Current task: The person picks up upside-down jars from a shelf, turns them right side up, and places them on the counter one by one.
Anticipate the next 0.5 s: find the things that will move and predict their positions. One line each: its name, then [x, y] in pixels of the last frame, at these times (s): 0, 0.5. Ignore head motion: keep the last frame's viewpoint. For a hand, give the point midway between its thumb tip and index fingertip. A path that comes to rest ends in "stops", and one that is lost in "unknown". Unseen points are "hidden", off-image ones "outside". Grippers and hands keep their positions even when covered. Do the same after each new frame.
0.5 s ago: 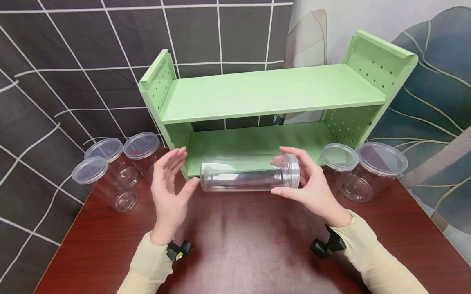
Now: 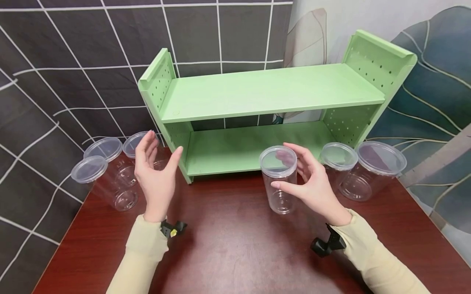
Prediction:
left hand: [167, 140] [168, 129]

